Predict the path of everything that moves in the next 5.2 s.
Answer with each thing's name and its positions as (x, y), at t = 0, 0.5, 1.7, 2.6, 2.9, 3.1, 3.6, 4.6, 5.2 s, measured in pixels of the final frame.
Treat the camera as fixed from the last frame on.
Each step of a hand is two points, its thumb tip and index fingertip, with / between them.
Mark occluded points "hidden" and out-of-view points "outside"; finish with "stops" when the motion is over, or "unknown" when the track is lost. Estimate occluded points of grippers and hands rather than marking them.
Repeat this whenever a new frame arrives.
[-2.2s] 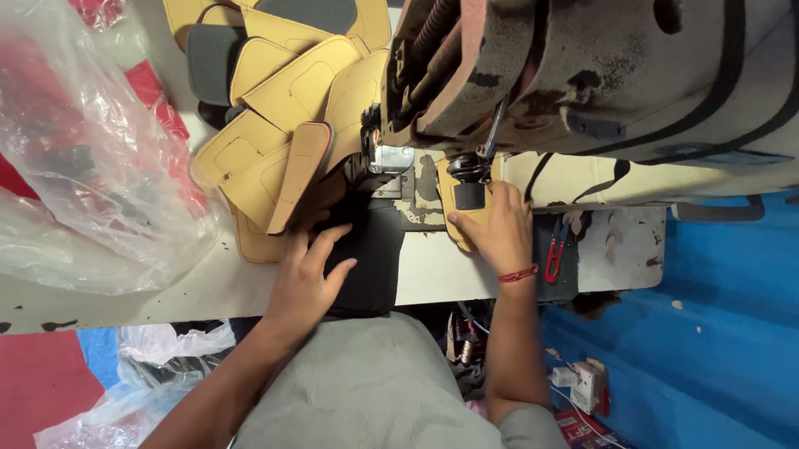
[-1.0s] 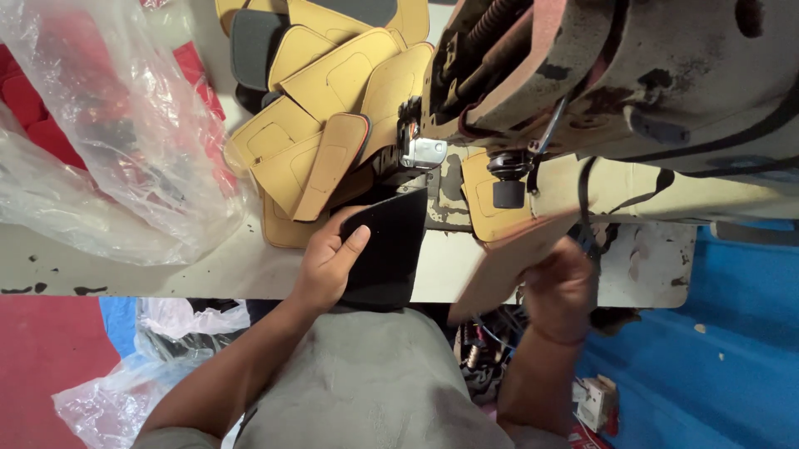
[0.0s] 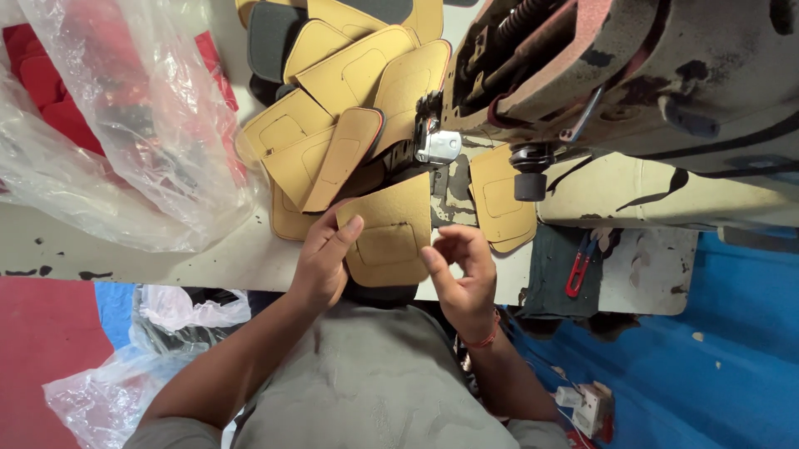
yellow fabric panel: (386, 234) (378, 222) (378, 199) (377, 197) (375, 191) (375, 182) (381, 153) (375, 85) (352, 124)
stitched yellow and dark grey pad: (412, 90) (412, 90) (412, 90) (412, 90) (412, 90) (412, 90) (412, 90) hidden (381, 40)
left hand: (357, 220)/(375, 202) (354, 199)/(366, 180) (353, 170)/(362, 151) (363, 222)/(379, 208) (362, 221)/(365, 174) (364, 208)/(368, 167) (369, 175)/(367, 136) (378, 118)/(371, 79) (366, 152)/(368, 129)
right hand: (424, 255)/(437, 235) (428, 222)/(418, 225) (691, 231)/(722, 217) (415, 250)/(400, 246) (416, 245)/(400, 243) (416, 239)/(401, 242) (423, 209)/(409, 214) (381, 253)/(375, 243) (380, 253)/(373, 242)

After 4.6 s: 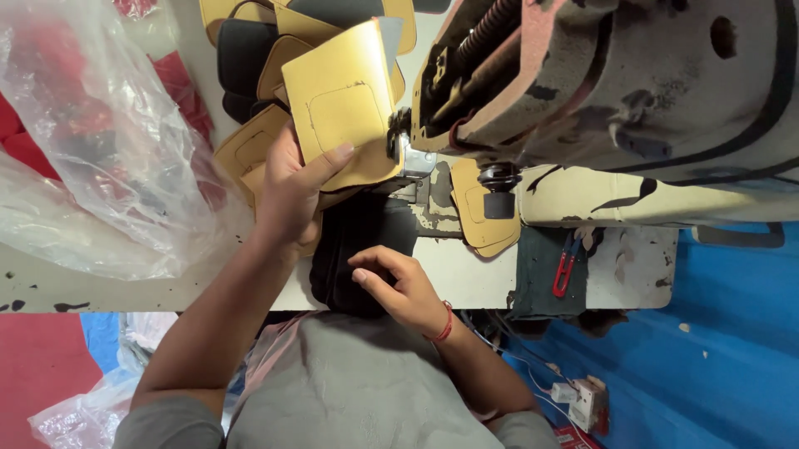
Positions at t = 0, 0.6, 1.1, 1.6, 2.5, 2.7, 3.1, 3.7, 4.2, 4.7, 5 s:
yellow fabric panel: (343, 110) (324, 149) (332, 176) (329, 166) (324, 147) (321, 155) (327, 166) (344, 197) (350, 199) (350, 186) (352, 165)
stitched yellow and dark grey pad: hidden (341, 72) (322, 94) (309, 88) (293, 82) (278, 99) (262, 131) (247, 197) stops
left hand: (345, 147)/(337, 107) (336, 179)/(339, 155) (346, 201)/(341, 179) (358, 192)/(348, 160) (359, 159)/(356, 144) (338, 182)/(356, 181) (327, 196)/(362, 218) (398, 320)/(407, 318) (337, 228)/(315, 191) (343, 219)/(317, 180) (349, 196)/(315, 154)
right hand: (360, 275)/(353, 265) (359, 275)/(353, 264) (362, 274)/(355, 267) (364, 268)/(357, 263) (366, 263)/(361, 260) (368, 262)/(362, 259) (370, 261)/(363, 251) (389, 277)/(376, 254) (386, 254)/(367, 247) (394, 243)/(375, 251) (400, 223)/(382, 234)

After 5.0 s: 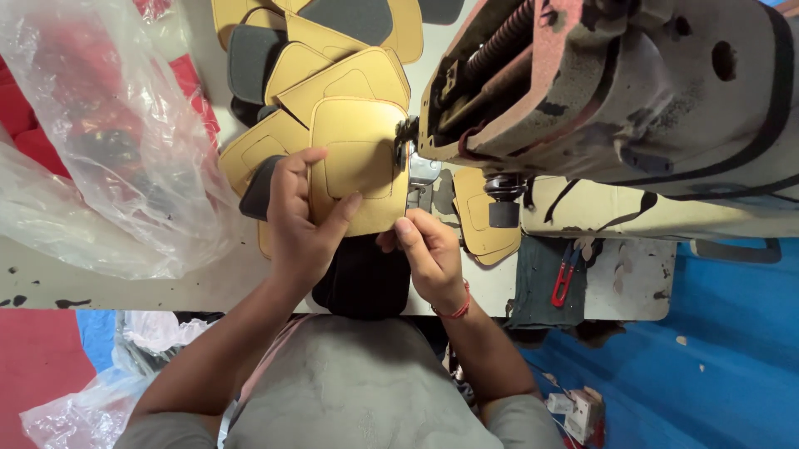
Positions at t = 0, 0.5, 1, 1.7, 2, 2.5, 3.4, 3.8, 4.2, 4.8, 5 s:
yellow fabric panel: (358, 166) (358, 122) (353, 98) (362, 115) stops
yellow fabric panel: (483, 212) (483, 212) (483, 212) (483, 212) (481, 208) (474, 211) (453, 239) (452, 241) (405, 281) (362, 256) (361, 255)
black fabric panel: (366, 274) (366, 274) (366, 274) (366, 274) (366, 274) (366, 274) (363, 275) (367, 263) (359, 240) hidden hidden
stitched yellow and dark grey pad: (260, 190) (260, 190) (260, 190) (272, 166) (305, 152) (294, 159) stops
left hand: (355, 196)/(324, 153) (354, 152)/(318, 105) (351, 132)/(317, 91) (372, 188)/(338, 131) (344, 200)/(333, 141) (350, 258)/(352, 233) (366, 274)/(345, 230) (360, 280)/(351, 271) (354, 240)/(359, 213) (338, 248)/(353, 225) (340, 249)/(353, 224)
right hand: (404, 223)/(385, 234) (685, 236)/(708, 232) (640, 236)/(679, 230) (601, 240)/(638, 234) (473, 239)/(505, 213) (478, 231)/(496, 217) (472, 244)/(475, 234) (477, 248)/(473, 242) (441, 276)/(446, 261) (400, 276)/(411, 256) (398, 277)/(411, 257)

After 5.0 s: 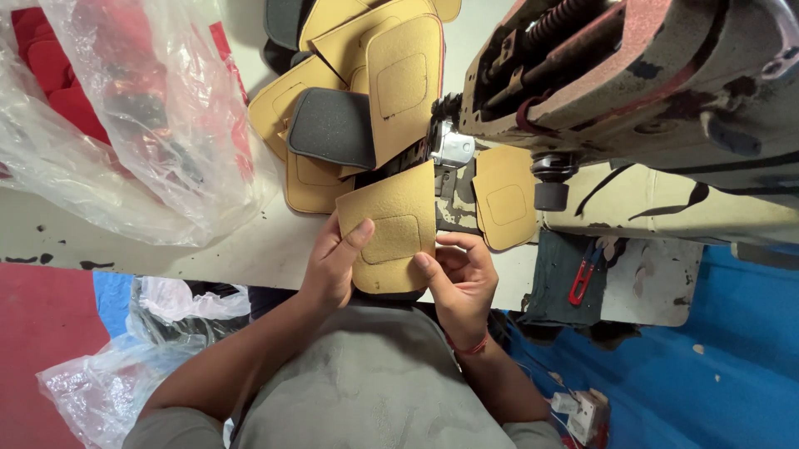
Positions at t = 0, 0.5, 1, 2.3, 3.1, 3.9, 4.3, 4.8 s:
yellow fabric panel: (390, 232) (389, 227) (388, 212) (386, 191) (389, 172) (394, 104) (379, 87) (362, 127)
left hand: (366, 225)/(379, 201) (366, 211)/(382, 190) (366, 193)/(385, 173) (365, 205)/(377, 177) (376, 204)/(394, 187) (388, 141)/(391, 100) (387, 129)/(378, 98) (376, 165)/(382, 149)
right hand: (423, 259)/(437, 240) (432, 242)/(426, 243) (432, 230)/(428, 228) (423, 255)/(410, 254) (428, 235)/(409, 238) (400, 247)/(391, 244) (397, 249)/(391, 242) (391, 252)/(387, 244)

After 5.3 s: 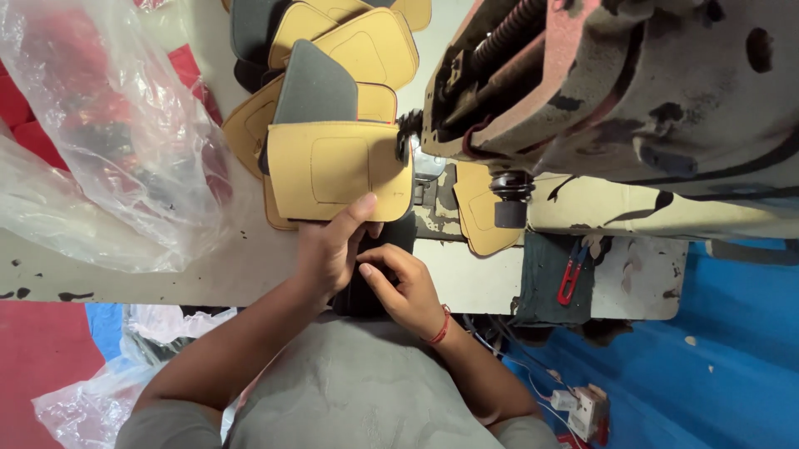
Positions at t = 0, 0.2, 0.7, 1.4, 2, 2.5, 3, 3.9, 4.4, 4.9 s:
yellow fabric panel: (340, 170) (338, 158) (336, 131) (333, 131) (335, 166) (346, 184) (350, 185) (363, 181) (362, 133) (363, 91)
left hand: (367, 200)/(362, 188) (371, 188)/(361, 168) (356, 164)/(353, 141) (353, 159)/(338, 142) (362, 183)/(378, 194) (379, 196)/(408, 225) (322, 224)/(298, 201) (355, 217)/(334, 181) (359, 168)/(333, 121) (361, 126)/(336, 74)
right hand: (367, 269)/(361, 261) (367, 268)/(362, 260) (367, 266)/(363, 258) (366, 266)/(363, 258) (367, 274)/(365, 262) (367, 273)/(364, 257) (388, 260)/(378, 249) (407, 235)/(392, 242) (434, 215)/(429, 204) (655, 240)/(702, 237)

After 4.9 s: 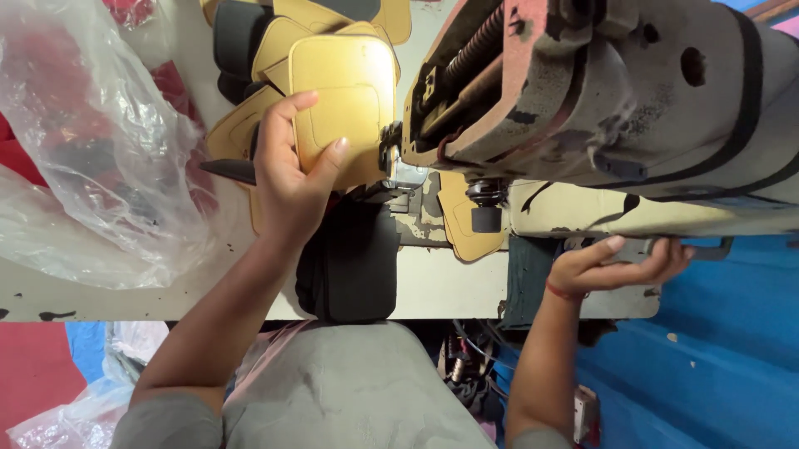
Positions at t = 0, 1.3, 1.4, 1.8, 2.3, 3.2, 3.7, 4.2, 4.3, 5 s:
yellow fabric panel: (342, 110) (351, 143) stops
yellow fabric panel: (468, 220) (462, 213) (463, 220) (386, 277) (357, 274) (346, 265) (341, 244) (342, 233) (346, 229) (342, 225)
black fabric panel: (360, 262) (362, 261) (370, 261) (349, 235) hidden hidden hidden hidden hidden hidden
left hand: (341, 142)/(316, 94) (353, 270)/(339, 228) (359, 277)/(348, 262) (351, 248)/(349, 233) (341, 252)/(355, 237) (329, 242)/(338, 227) (328, 210)/(338, 187) (328, 197)/(340, 175) (331, 195)/(343, 173) (323, 200)/(333, 178)
right hand: (627, 242)/(670, 238) (470, 232)/(493, 218) (482, 233)/(488, 224) (434, 282)/(433, 274) (397, 283)/(397, 271) (394, 263)/(389, 255) (396, 248)/(390, 248) (641, 230)/(683, 224) (623, 230)/(670, 228) (391, 269)/(388, 248)

